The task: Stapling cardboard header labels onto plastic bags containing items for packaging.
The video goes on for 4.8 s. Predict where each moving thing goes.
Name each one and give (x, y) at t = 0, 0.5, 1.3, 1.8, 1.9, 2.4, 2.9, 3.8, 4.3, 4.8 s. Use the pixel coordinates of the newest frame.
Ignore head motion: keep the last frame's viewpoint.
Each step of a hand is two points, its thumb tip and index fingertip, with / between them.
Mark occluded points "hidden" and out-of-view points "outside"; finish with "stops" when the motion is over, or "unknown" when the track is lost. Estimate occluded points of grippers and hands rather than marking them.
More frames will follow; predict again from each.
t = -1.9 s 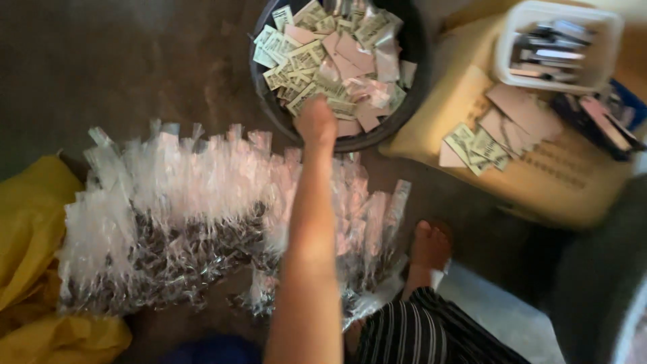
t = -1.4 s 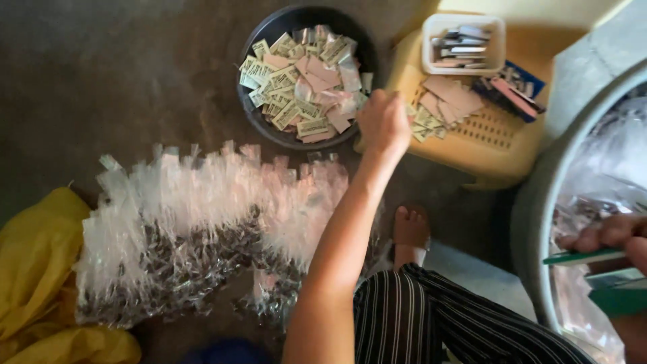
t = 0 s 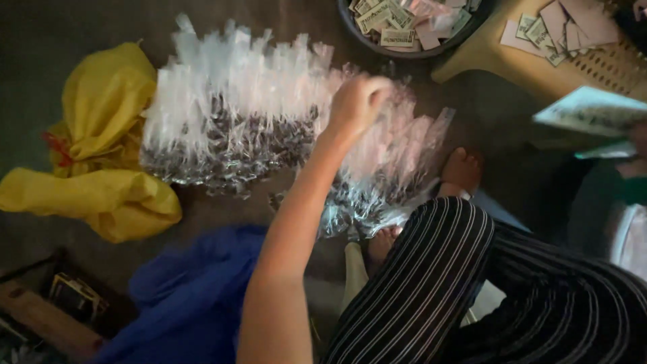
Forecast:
green and white stapler: outside (639, 146) outside outside outside outside outside (621, 106) outside outside
printed cardboard header label: (573, 103) (580, 114) (576, 109) (583, 180) (576, 174) (523, 163) (540, 111) (517, 110) outside outside
clear plastic bag of items: hidden (364, 114) (578, 164) (533, 255) (523, 250) (503, 186) (492, 149) (508, 137) (549, 209) (577, 278)
clear plastic bag of items: hidden hidden hidden hidden hidden hidden hidden (409, 82) (587, 144) (584, 234)
left hand: (386, 99)/(383, 100) (360, 113)/(353, 113) (637, 233)/(558, 86) (611, 230)/(618, 164) (600, 214)/(578, 122) (553, 166)/(540, 147) (516, 128)/(529, 82) (397, 90)/(385, 95) (621, 262)/(587, 133) outside

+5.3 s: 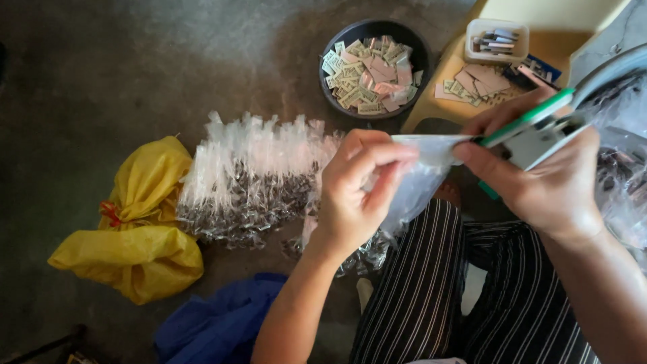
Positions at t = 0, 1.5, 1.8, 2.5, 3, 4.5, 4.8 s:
green and white stapler: (534, 131) hidden hidden (489, 107) (552, 163) (506, 95) (604, 81)
printed cardboard header label: (433, 144) hidden (476, 135) (393, 115) (463, 186) (453, 165) (422, 138)
clear plastic bag of items: (417, 190) hidden (452, 158) (395, 156) (437, 236) (457, 203) (425, 191)
clear plastic bag of items: hidden hidden (322, 157) (405, 120) (452, 218) hidden hidden
left hand: (412, 168)/(407, 152) (315, 191)/(309, 190) (327, 166)/(318, 162) (424, 180)/(388, 152) (457, 211)/(483, 190) (448, 167)/(438, 163) (413, 157)/(403, 153)

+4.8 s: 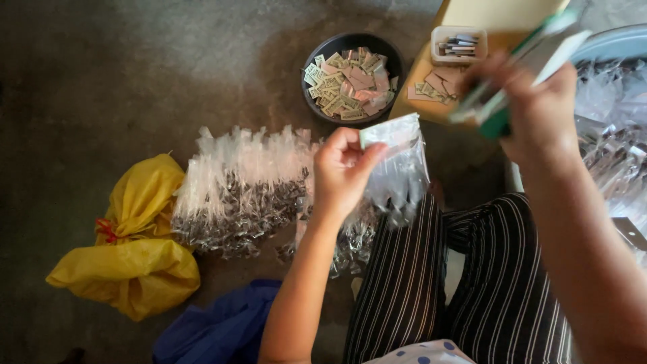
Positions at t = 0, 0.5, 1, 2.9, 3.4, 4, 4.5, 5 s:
green and white stapler: (521, 71) (450, 134) (458, 131) hidden hidden (572, 193) (496, 164) (524, 195)
printed cardboard header label: (389, 130) (399, 131) (411, 143) hidden hidden hidden hidden hidden
printed cardboard header label: (405, 99) (405, 99) (405, 99) (405, 99) (405, 99) (398, 121) (424, 141) (488, 168)
clear plastic bag of items: (396, 177) (404, 159) (417, 165) hidden hidden hidden hidden hidden
left hand: (383, 148)/(375, 145) (434, 181)/(357, 115) (389, 155)/(387, 147) (335, 137)/(335, 133) (382, 101)/(381, 98) (382, 126)/(379, 123) (388, 139)/(392, 134) (341, 217)/(335, 220)
right hand: (494, 70)/(481, 78) (420, 148)/(439, 134) (432, 145)/(454, 130) unknown

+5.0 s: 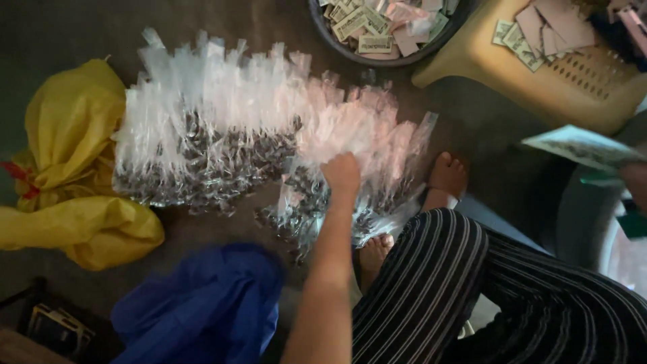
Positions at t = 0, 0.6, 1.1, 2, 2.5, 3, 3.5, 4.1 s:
green and white stapler: (617, 192) (568, 116) outside (598, 92) (636, 127) (632, 131) (628, 135) outside
printed cardboard header label: (581, 148) hidden hidden hidden (613, 206) outside hidden hidden
clear plastic bag of items: (344, 136) (484, 62) (540, 277) (502, 216) (509, 140) (515, 153) (522, 168) (494, 248)
clear plastic bag of items: hidden hidden hidden hidden hidden (360, 136) (496, 93) (472, 216)
left hand: (354, 157)/(346, 159) (454, 133)/(426, 130) (592, 273)/(618, 254) (507, 172)/(500, 157) (478, 141)/(480, 113) (367, 164)/(362, 161) (454, 146)/(464, 108) (471, 338)/(443, 260)
right hand: (600, 160)/(609, 160) (524, 132)/(564, 114) (607, 223)/outside (629, 42)/(620, 64) (579, 144)/(588, 120) unknown

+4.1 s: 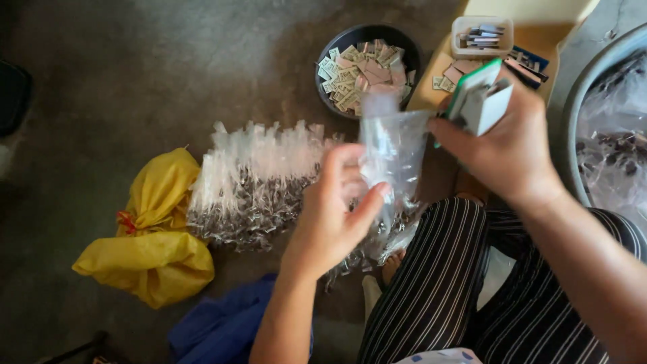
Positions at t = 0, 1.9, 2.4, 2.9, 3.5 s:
green and white stapler: (477, 99) (523, 126) (536, 134) (548, 142) (526, 114)
printed cardboard header label: (396, 119) (452, 124) (474, 125) (494, 125) (433, 115)
clear plastic bag of items: (399, 162) (442, 160) (456, 154) (468, 148) (439, 170)
clear plastic bag of items: (384, 147) (439, 160) hidden hidden hidden
clear plastic bag of items: hidden hidden (384, 245) (383, 168) (462, 155)
left hand: (385, 187)/(367, 154) (426, 142)/(424, 131) (390, 250)/(390, 241) (384, 191)/(377, 189) (446, 158)/(433, 141)
right hand: (433, 127)/(458, 100) (497, 137)/(502, 122) unknown

